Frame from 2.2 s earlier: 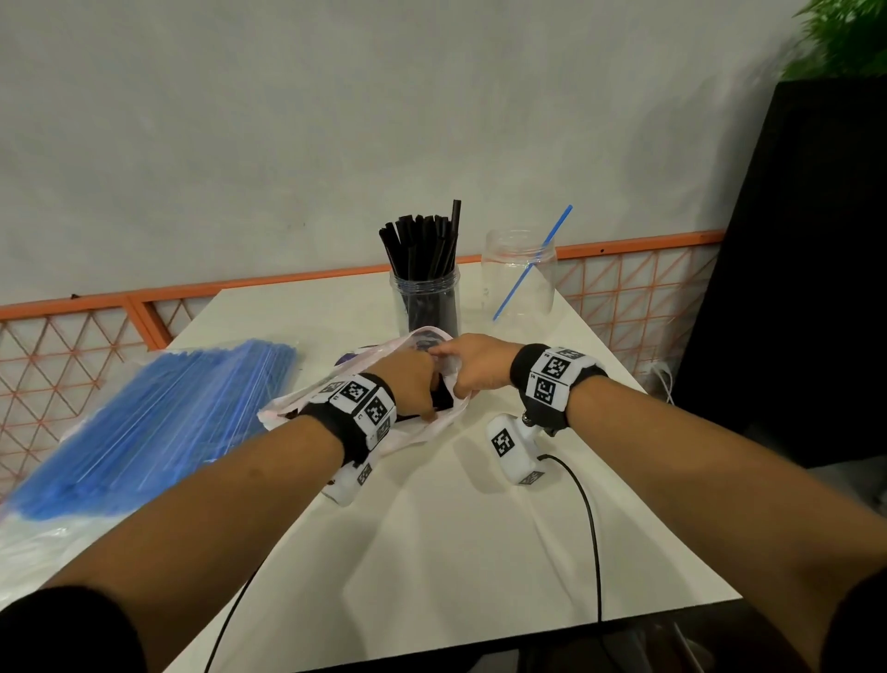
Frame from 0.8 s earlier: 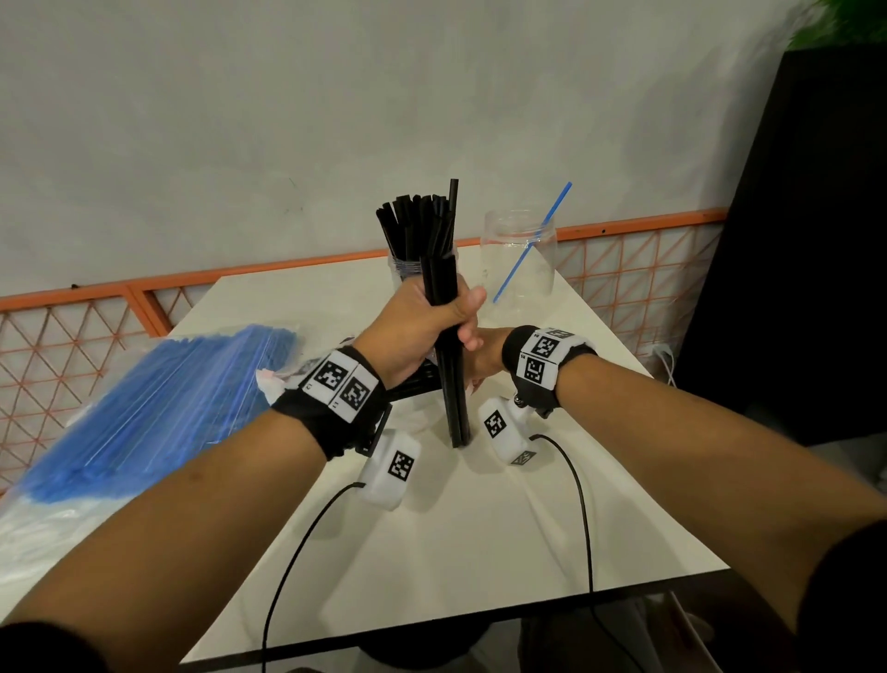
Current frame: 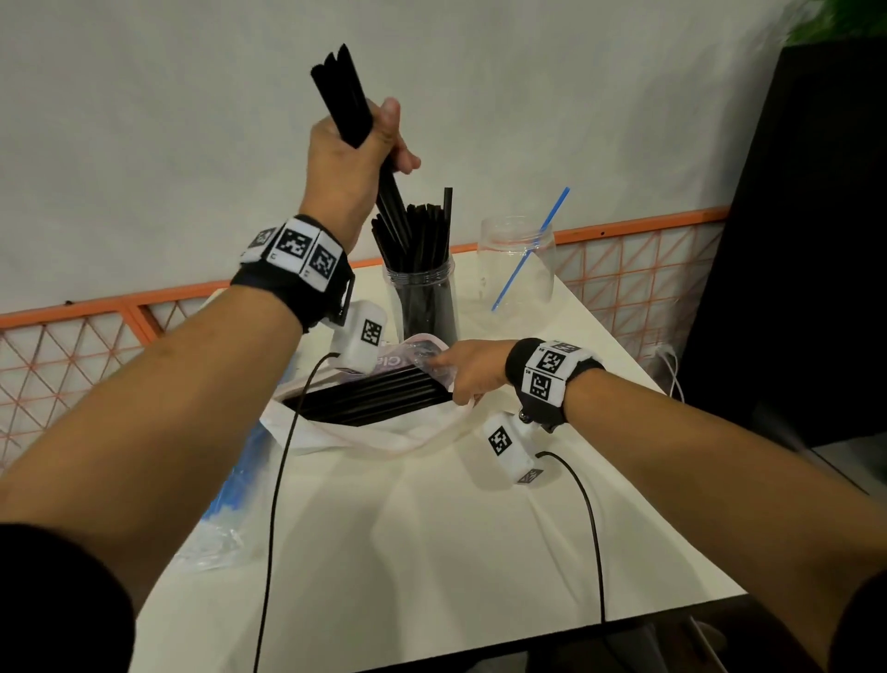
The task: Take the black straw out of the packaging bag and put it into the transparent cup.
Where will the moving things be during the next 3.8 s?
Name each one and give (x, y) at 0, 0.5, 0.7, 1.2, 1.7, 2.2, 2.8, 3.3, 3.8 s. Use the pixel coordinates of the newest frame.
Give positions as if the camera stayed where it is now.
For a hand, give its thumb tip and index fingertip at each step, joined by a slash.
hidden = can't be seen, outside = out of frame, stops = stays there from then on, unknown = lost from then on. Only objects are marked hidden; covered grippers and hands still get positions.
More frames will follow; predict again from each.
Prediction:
clear zip bag with pink trim: (377, 405) (389, 403) (389, 400) (389, 402) (378, 393) (371, 381) (366, 379) (386, 413) (399, 405)
bunch of black straws: (371, 153) (410, 221) (410, 231) hidden hidden hidden hidden hidden hidden
bunch of black straws: hidden hidden hidden hidden hidden (442, 389) (439, 390) (417, 325) (442, 358)
left hand: (393, 109)/(394, 140) (436, 186)/(423, 212) (421, 197)/(413, 192) (440, 205)/(433, 185) (428, 411)/(438, 390) (429, 419)/(431, 401) (435, 408)/(433, 405) (447, 338)/(433, 349) (474, 292)/(465, 314)
right hand: (459, 401)/(424, 364) (463, 400)/(431, 364) (463, 400)/(430, 363) (463, 401)/(428, 363) (463, 401)/(433, 373) (462, 395)/(436, 340) (461, 396)/(434, 343) (467, 407)/(432, 374) (461, 412)/(456, 410)

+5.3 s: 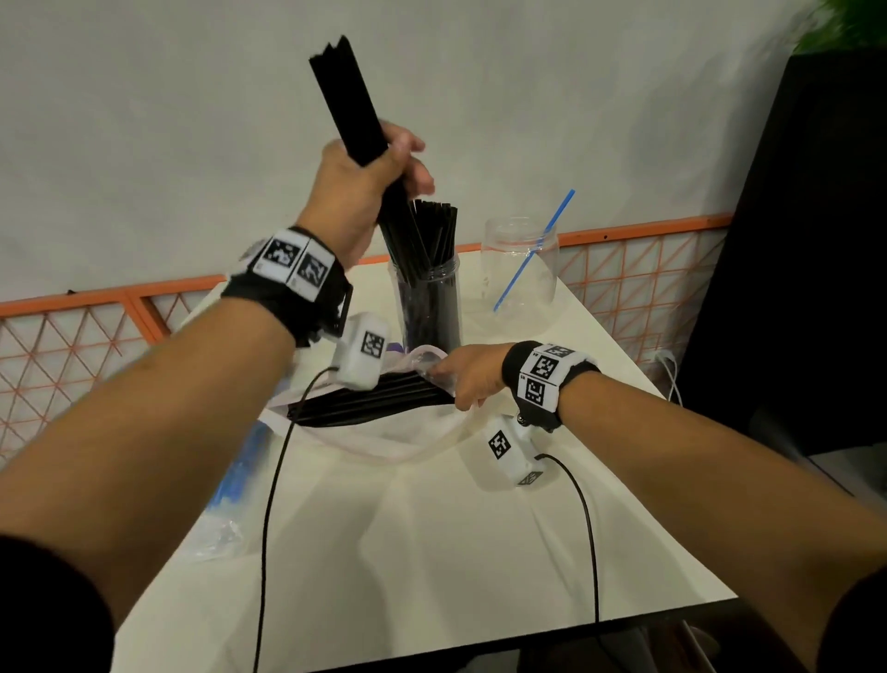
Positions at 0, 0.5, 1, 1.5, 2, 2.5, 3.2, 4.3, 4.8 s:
clear zip bag with pink trim: (377, 408) (379, 393) (378, 371) (389, 369) (388, 368) (396, 377) (367, 374) (384, 409) (389, 383)
bunch of black straws: (371, 155) (403, 179) (388, 152) (397, 197) hidden hidden hidden hidden hidden
bunch of black straws: hidden hidden hidden hidden hidden hidden (433, 383) (429, 366) (409, 306)
left hand: (407, 143)/(416, 153) (433, 147)/(431, 183) (410, 108)/(413, 159) (423, 163)/(406, 183) (440, 199)/(444, 206) (437, 304)/(437, 308) (428, 408)/(426, 394) (437, 390)/(438, 374) (438, 247)/(427, 257)
right hand: (460, 403)/(431, 381) (448, 376)/(429, 335) (426, 333)/(423, 259) (426, 330)/(424, 284) (427, 333)/(422, 283) (425, 336)/(421, 313) (462, 378)/(436, 348) (474, 400)/(464, 386) (464, 373)/(443, 366)

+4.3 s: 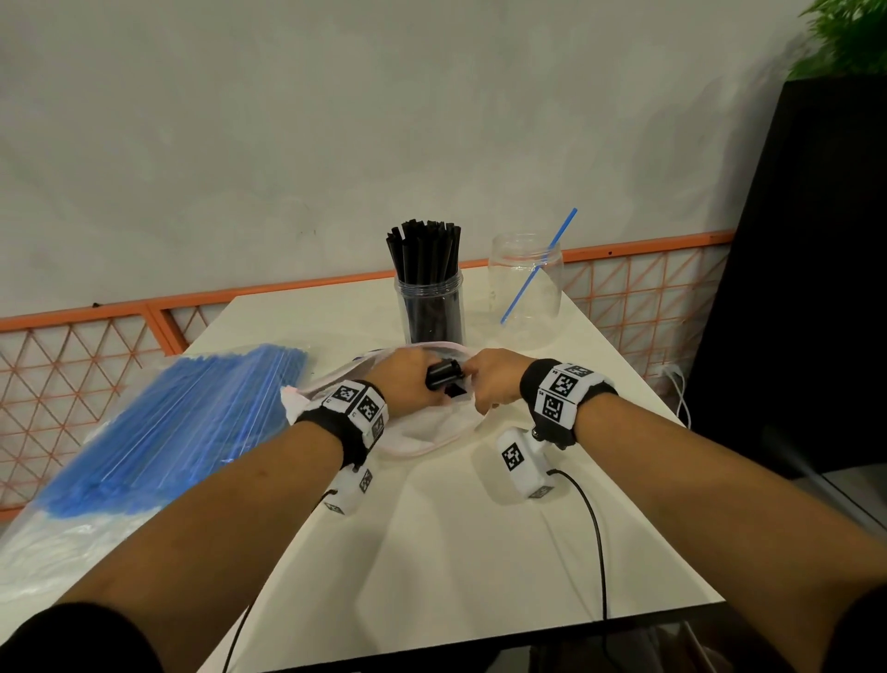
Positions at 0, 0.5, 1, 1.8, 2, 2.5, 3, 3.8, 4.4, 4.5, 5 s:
clear zip bag with pink trim: (395, 416) (400, 390) (401, 406) (396, 396) (395, 393) (406, 393) (406, 389) (406, 407) (385, 370) stops
bunch of black straws: (438, 375) (421, 316) (430, 340) (394, 213) (388, 172) (421, 228) hidden hidden hidden hidden hidden
bunch of black straws: hidden hidden hidden hidden hidden hidden hidden hidden (455, 383) (456, 382) (437, 368)
left hand: (446, 398)/(447, 383) (448, 261)/(437, 271) (464, 322)/(457, 332) (425, 193)/(420, 208) (419, 150)/(414, 166) (448, 218)/(423, 213) (441, 214)/(445, 208) (453, 377)/(441, 383) (453, 387)/(443, 376) (453, 387)/(443, 372) (445, 375)/(443, 362)
right hand: (482, 408)/(472, 395) (472, 382)/(452, 375) (455, 364)/(443, 294) (454, 344)/(438, 275) (447, 341)/(436, 277) (456, 344)/(435, 277) (458, 340)/(435, 276) (464, 364)/(457, 362) (473, 361)/(441, 334) (472, 361)/(440, 333) (476, 361)/(452, 329)

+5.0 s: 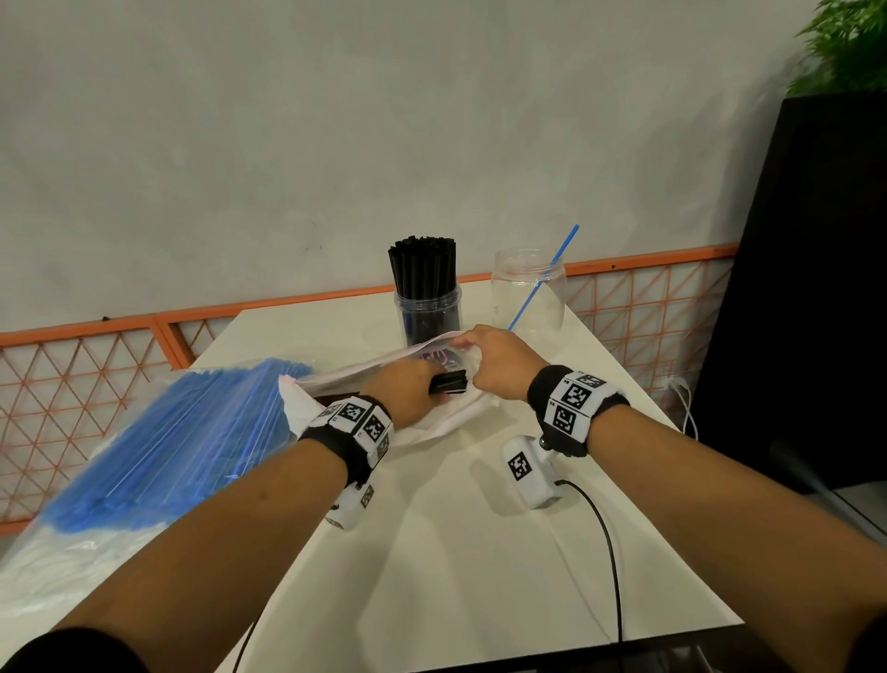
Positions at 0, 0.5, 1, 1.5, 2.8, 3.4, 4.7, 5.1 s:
clear zip bag with pink trim: (388, 391) (396, 403) (395, 402) (395, 403) (406, 397) (384, 383) (401, 401) (401, 404)
bunch of black straws: (441, 383) (416, 333) (408, 332) (393, 189) hidden hidden hidden hidden
bunch of black straws: hidden (397, 406) (397, 406) (397, 406) (397, 406) (450, 394) (408, 346) (410, 344)
left hand: (449, 390)/(447, 377) (451, 283)/(447, 305) (437, 296)/(438, 318) (415, 144)/(410, 171) (459, 202)/(453, 196) (455, 393)/(445, 384) (439, 296)/(434, 316) (436, 304)/(438, 339)
right hand: (479, 377)/(455, 344) (466, 379)/(438, 347) (450, 361)/(436, 283) (454, 358)/(435, 291) (445, 358)/(435, 292) (470, 374)/(455, 379) (450, 367)/(446, 309) (443, 352)/(439, 280)

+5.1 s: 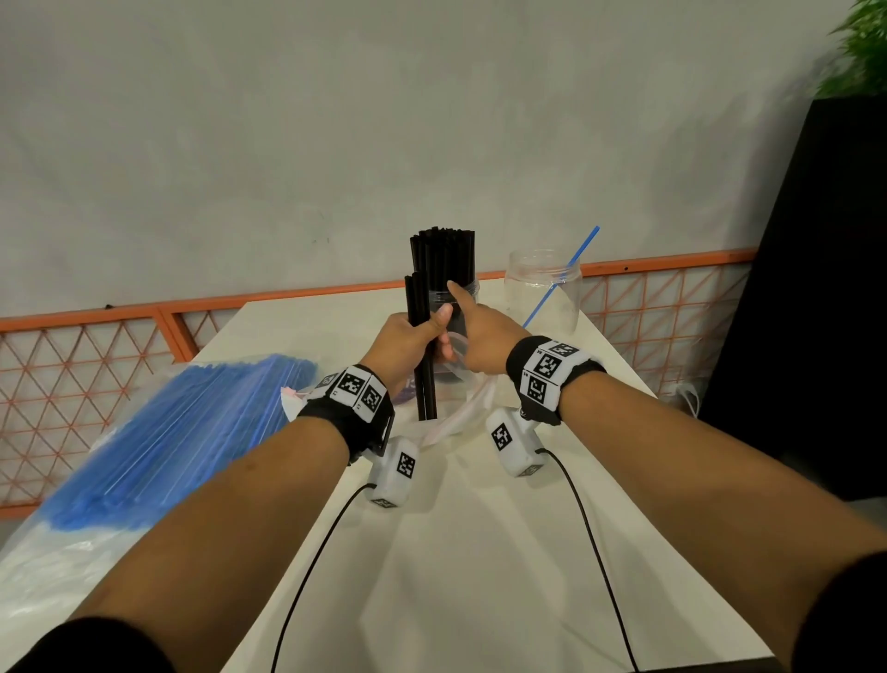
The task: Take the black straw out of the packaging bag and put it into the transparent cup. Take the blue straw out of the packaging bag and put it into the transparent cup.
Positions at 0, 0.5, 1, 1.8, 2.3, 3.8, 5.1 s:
clear zip bag with pink trim: (409, 408) (404, 398) (411, 396) (423, 393) (417, 401) (426, 536) (430, 526)
bunch of black straws: (421, 347) (407, 180) (441, 193) (463, 231) hidden hidden hidden
clear bag of blue straws: (177, 440) (177, 440) (177, 440) (177, 440) (177, 440) (177, 440) (182, 457)
left hand: (449, 305)/(450, 343) (424, 131)/(431, 177) (462, 151)/(457, 193) (469, 192)/(480, 161) (451, 240)/(440, 235) (407, 519)/(412, 466) (270, 472)/(214, 438)
right hand: (454, 355)/(452, 280) (452, 351)/(451, 286) (461, 350)/(454, 287) (462, 348)/(453, 288) (471, 354)/(463, 290) (467, 533)/(456, 470) (531, 304)/(531, 275)

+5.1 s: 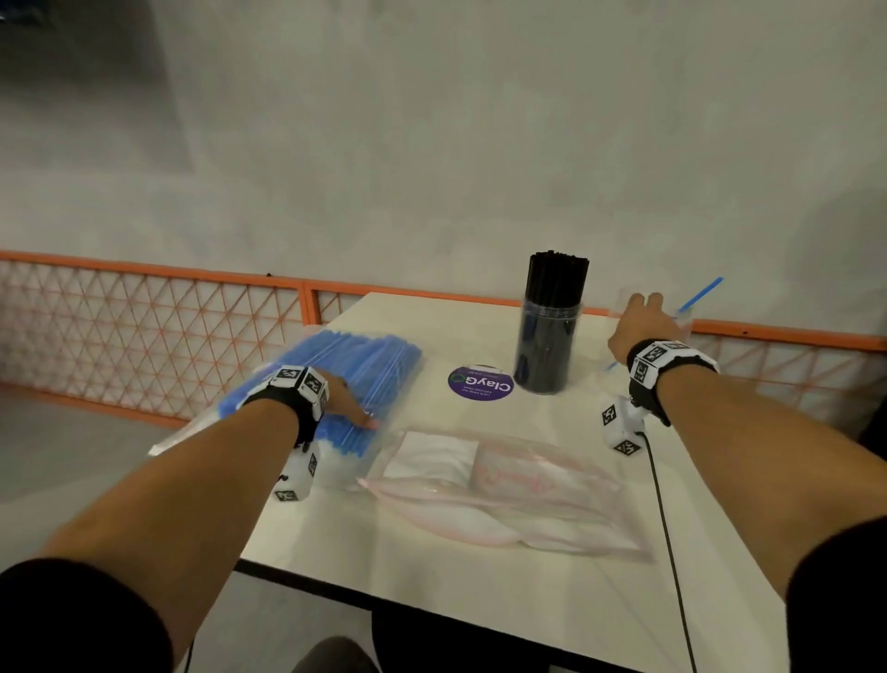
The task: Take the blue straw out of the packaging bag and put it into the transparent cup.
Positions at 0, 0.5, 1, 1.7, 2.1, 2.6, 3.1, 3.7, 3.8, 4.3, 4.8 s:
wide transparent cup: (646, 326) (647, 264) (513, 271) (471, 349) (482, 366) stops
single blue straw: (672, 318) (683, 270) (566, 272) (475, 334) (452, 381) stops
clear bag of blue straws: (333, 382) (337, 372) (332, 345) (414, 116) (600, 208) (576, 314) (582, 374) (606, 379) (609, 378) (607, 363) (607, 368)
left hand: (377, 421)/(338, 385) (346, 394)/(334, 353) (313, 354)/(307, 323) (372, 193)/(352, 128) (533, 214)/(535, 192) (633, 105)/(621, 129) (618, 227)/(630, 225) (731, 161)/(716, 177) (706, 163)/(694, 181) (504, 176)/(509, 183) (498, 183)/(537, 183)
right hand: (633, 336)/(639, 309) (637, 276)/(648, 267) (530, 277)/(534, 278) (468, 323)/(469, 293) (534, 291)/(554, 203) (623, 213)/(643, 198) (699, 231)/(703, 219) (737, 190)/(722, 208) (750, 183)/(737, 204) (819, 191)/(811, 210) (787, 190)/(818, 163)

